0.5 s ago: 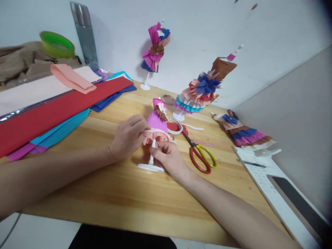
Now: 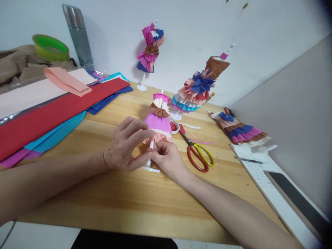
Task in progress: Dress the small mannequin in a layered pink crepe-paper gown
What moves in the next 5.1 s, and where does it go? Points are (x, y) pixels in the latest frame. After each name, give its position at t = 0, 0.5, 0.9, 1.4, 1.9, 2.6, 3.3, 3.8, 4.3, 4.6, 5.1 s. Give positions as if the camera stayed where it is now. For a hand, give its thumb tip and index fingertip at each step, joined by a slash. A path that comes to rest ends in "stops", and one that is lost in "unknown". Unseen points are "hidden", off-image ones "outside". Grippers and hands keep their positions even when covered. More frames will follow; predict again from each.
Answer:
small mannequin in pink gown with peach ruffles: (158, 126) (152, 131) (151, 131) (151, 135) (151, 133) (151, 132) (152, 132) (153, 133) (154, 130) (153, 129) (153, 127)
left hand: (149, 145)/(156, 138) (148, 137)/(148, 138) (149, 140)/(147, 144) (143, 137)/(150, 137) (148, 143)/(153, 144) (151, 142)/(154, 141) (151, 141)/(155, 141) (150, 142)/(147, 148) (156, 142)/(152, 145) (154, 139)/(153, 142) (153, 138)/(153, 141)
right hand: (145, 151)/(156, 158) (144, 152)/(153, 167) (157, 145)/(157, 139) (163, 141)/(158, 139) (160, 138)/(160, 143) (161, 135)/(161, 140) (157, 138)/(158, 143) (156, 142)/(156, 147) (158, 140)/(155, 142) stops

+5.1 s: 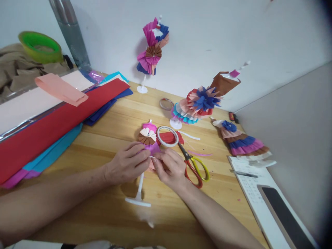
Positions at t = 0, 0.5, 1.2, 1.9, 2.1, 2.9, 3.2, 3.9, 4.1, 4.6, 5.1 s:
right hand: (155, 159)/(152, 161) (155, 158)/(154, 162) (155, 156)/(157, 165) (155, 154)/(154, 159) (155, 154)/(153, 160) (152, 168)/(148, 167) (153, 170)/(150, 169) (157, 157)/(154, 156) (155, 158)/(152, 157) (156, 155)/(154, 160) (158, 151)/(157, 157)

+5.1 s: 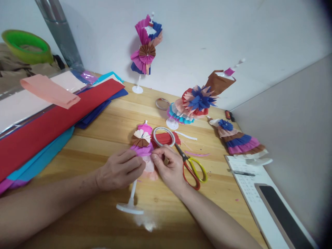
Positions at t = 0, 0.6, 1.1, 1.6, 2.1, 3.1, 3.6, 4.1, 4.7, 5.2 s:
small mannequin in pink gown with peach ruffles: (143, 153) (142, 153) (143, 154) (143, 154) (143, 154) (140, 157) (142, 161) (146, 148) (151, 132) (149, 127)
left hand: (142, 169)/(144, 167) (141, 169)/(143, 168) (141, 169)/(144, 167) (140, 167)/(143, 165) (139, 165)/(140, 165) (140, 178)/(141, 177) (141, 202)/(129, 203) unknown
right hand: (154, 154)/(153, 160) (151, 157)/(149, 160) (153, 154)/(152, 161) (162, 148)/(155, 156) (158, 152)/(156, 164) (150, 161)/(146, 162) (159, 153)/(154, 155) (162, 145)/(157, 145) (166, 151)/(161, 135) (180, 119)/(174, 88)

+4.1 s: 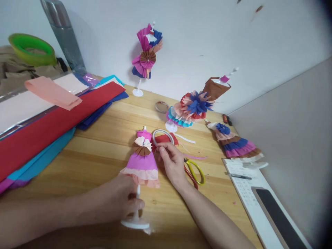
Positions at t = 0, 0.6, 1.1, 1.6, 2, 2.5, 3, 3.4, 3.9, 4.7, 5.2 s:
small mannequin in pink gown with peach ruffles: (145, 150) (150, 135) (148, 129) (149, 133) (143, 133) (144, 133) (142, 131) stops
right hand: (160, 147)/(156, 147) (165, 153)/(160, 137) (178, 122)/(173, 93) (179, 112)/(183, 95) (174, 114)/(183, 99) (170, 115)/(184, 101) (166, 117)/(177, 96) (151, 132)/(148, 108) (140, 127)/(146, 118) stops

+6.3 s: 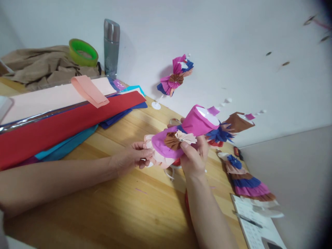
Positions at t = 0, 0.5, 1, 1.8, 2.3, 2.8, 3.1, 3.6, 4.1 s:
small mannequin in pink gown with peach ruffles: (168, 145) (168, 148) (169, 148) (162, 164) (154, 157) (155, 161) stops
left hand: (155, 151)/(150, 155) (156, 153)/(151, 158) (154, 151)/(150, 156) (137, 174)/(116, 192) (152, 146)/(145, 156) (150, 151)/(140, 162) (155, 187)/(153, 175) (145, 164)/(143, 171) (142, 163)/(142, 168)
right hand: (181, 142)/(180, 130) (203, 151)/(186, 124) (200, 143)/(202, 127) (173, 138)/(172, 139) (164, 150)/(163, 144) (162, 177)/(157, 176) (162, 179)/(157, 178) (163, 177)/(157, 171) (162, 177)/(155, 169)

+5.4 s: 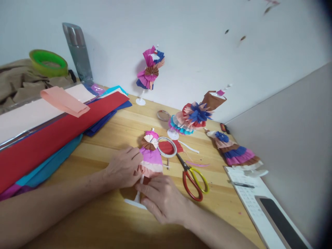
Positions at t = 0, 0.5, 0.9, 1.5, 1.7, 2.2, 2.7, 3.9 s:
small red crepe paper piece: (170, 147) (170, 147) (167, 148) (173, 149) (183, 149) (166, 131) (168, 127) (171, 130)
white double-sided tape roll: (167, 147) (167, 147) (167, 147) (175, 146) (177, 142) (171, 149) stops
left hand: (138, 163)/(138, 167) (137, 145)/(131, 154) (139, 130)/(137, 142) (167, 126)/(165, 133) (172, 132)/(173, 133) (170, 124)/(171, 122) (164, 122)/(167, 120) (170, 122)/(167, 129)
right hand: (143, 197)/(136, 192) (171, 161)/(167, 171) (178, 145)/(171, 141) (191, 143)/(187, 145) (196, 138)/(190, 140) (177, 116)/(174, 110) (168, 126)/(171, 118) (169, 123)/(173, 125)

